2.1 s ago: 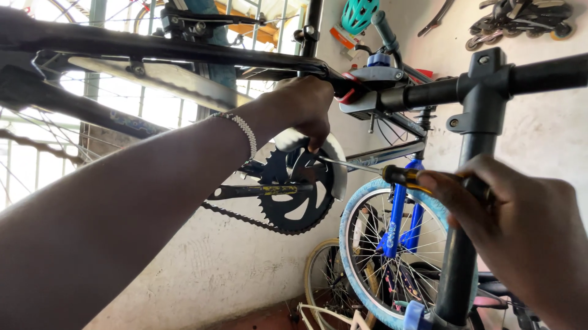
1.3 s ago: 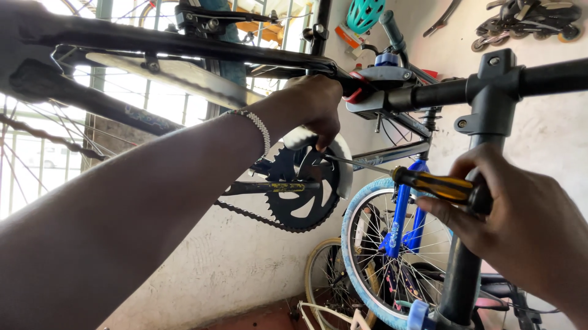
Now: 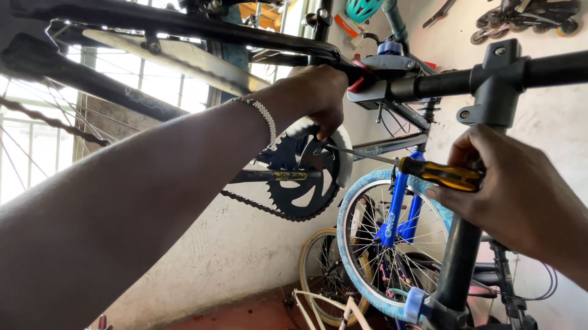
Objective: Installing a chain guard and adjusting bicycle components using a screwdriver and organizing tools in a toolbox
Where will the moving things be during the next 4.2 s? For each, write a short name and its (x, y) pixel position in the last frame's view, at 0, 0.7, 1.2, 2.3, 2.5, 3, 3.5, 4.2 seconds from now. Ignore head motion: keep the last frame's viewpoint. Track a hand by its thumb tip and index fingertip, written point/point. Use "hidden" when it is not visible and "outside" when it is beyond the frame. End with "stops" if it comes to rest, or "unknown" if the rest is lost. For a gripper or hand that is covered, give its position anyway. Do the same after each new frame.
yellow and black screwdriver: (410, 167) (409, 171) (405, 169) (396, 166) (398, 159) (395, 166) (394, 164) (415, 167)
left hand: (323, 144)/(329, 110) (334, 144)/(324, 128) (329, 140)/(322, 117) (325, 139)/(316, 108) (325, 140)/(319, 107) (326, 138)/(319, 110) (331, 136)/(319, 124) (335, 126)/(337, 123)
right hand: (425, 193)/(453, 167) (413, 193)/(449, 179) (427, 200)/(437, 164) (431, 176)/(460, 207) (423, 174)/(459, 146) (411, 190)/(427, 170) (397, 187)/(424, 175) (416, 174)/(439, 207)

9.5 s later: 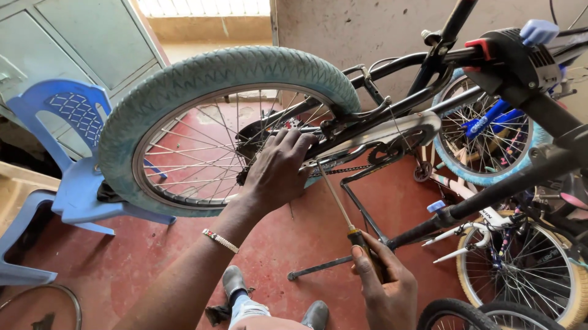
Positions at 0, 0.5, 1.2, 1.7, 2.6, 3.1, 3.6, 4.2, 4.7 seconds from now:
yellow and black screwdriver: (356, 237) (360, 234) (359, 233) (350, 235) (352, 235) (349, 233) (350, 233) (354, 231) (363, 227)
left hand: (308, 168)/(314, 141) (303, 162)/(320, 141) (303, 163)/(318, 142) (302, 166)/(312, 141) (307, 155)/(324, 138) (305, 153)/(319, 138) (310, 157)/(318, 138) (334, 180)/(332, 175) (336, 174)/(336, 174)
right hand: (357, 251)/(358, 232) (363, 247)/(362, 231) (355, 248)/(367, 222) (349, 246)/(347, 258) (366, 227)/(344, 248) (364, 226)/(336, 245) (365, 226)/(337, 242) (372, 223)/(343, 240) (401, 251)/(366, 276)

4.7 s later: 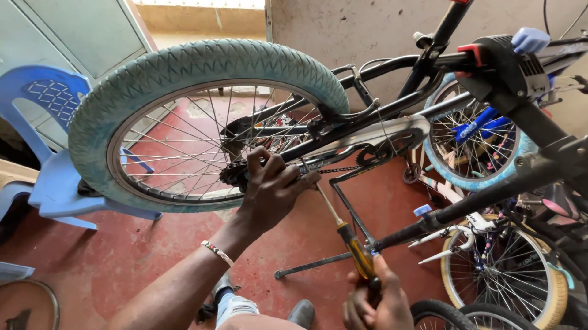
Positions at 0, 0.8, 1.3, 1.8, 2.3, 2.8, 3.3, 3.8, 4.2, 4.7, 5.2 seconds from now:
yellow and black screwdriver: (345, 231) (339, 233) (338, 231) (336, 229) (333, 234) (315, 236) (235, 195) (233, 191) (239, 182) (231, 191) (223, 188)
black bicycle crank with chainring and pedal: (373, 156) (373, 156) (373, 156) (373, 156) (373, 156) (373, 156) (374, 157) (372, 155) (388, 151) (374, 156) (377, 143)
left hand: (318, 176)/(318, 177) (311, 173)/(313, 176) (309, 172)/(311, 172) (308, 182)/(300, 155) (279, 170)/(294, 140) (320, 194)/(315, 191) (252, 172)/(253, 157) (250, 164)/(248, 154) (254, 164)/(252, 150) (254, 165)/(251, 157) (247, 165)/(244, 151)
right hand: (382, 257)/(346, 281) (358, 254)/(335, 263) (356, 234)/(344, 262) (328, 242)/(340, 228) (349, 230)/(318, 242) (334, 242)/(309, 232) (369, 164)/(350, 169) (366, 164)/(347, 172) (412, 165)/(415, 150) (370, 172)/(352, 179) (485, 153)/(472, 149)

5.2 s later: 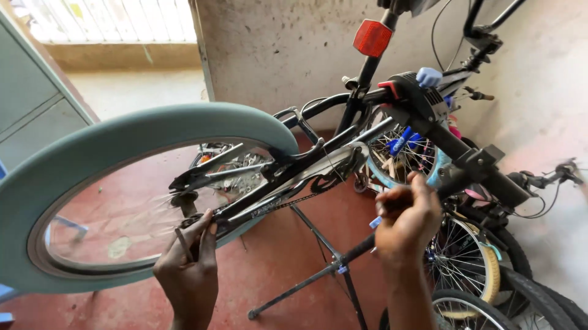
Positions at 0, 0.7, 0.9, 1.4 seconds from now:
yellow and black screwdriver: (188, 255) (69, 186) (36, 167) (143, 157)
left hand: (211, 225)/(205, 211) outside (77, 116)/(98, 135) (160, 186)/(164, 182)
right hand: (418, 178)/(408, 175) (259, 231)/(244, 236) (195, 221)/(187, 230) (185, 240)/(185, 241)

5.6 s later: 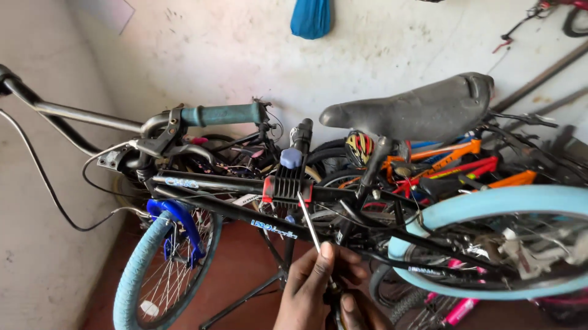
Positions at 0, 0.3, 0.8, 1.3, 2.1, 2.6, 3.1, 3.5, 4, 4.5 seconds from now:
yellow and black screwdriver: (324, 266) (416, 275) (509, 161) (476, 249) (436, 236) (446, 233) (454, 224) (440, 198) (453, 227) (458, 223)
left hand: (330, 244)/(358, 261) (327, 204)/(331, 223) (391, 146)/(351, 126) (391, 145)/(377, 110) (395, 160)/(390, 146) (398, 159)/(396, 149) (373, 141)/(389, 158) (367, 140)/(386, 164) (367, 135)/(378, 162) (367, 133)/(379, 164)
right hand: (348, 302)/(323, 305) (383, 278)/(386, 278) (484, 171)/(463, 187) (468, 265)/(443, 249) (434, 244)/(424, 207) (467, 240)/(427, 215) (468, 224)/(430, 211) (446, 239)/(434, 195) (459, 224)/(428, 245) (486, 232)/(432, 242)

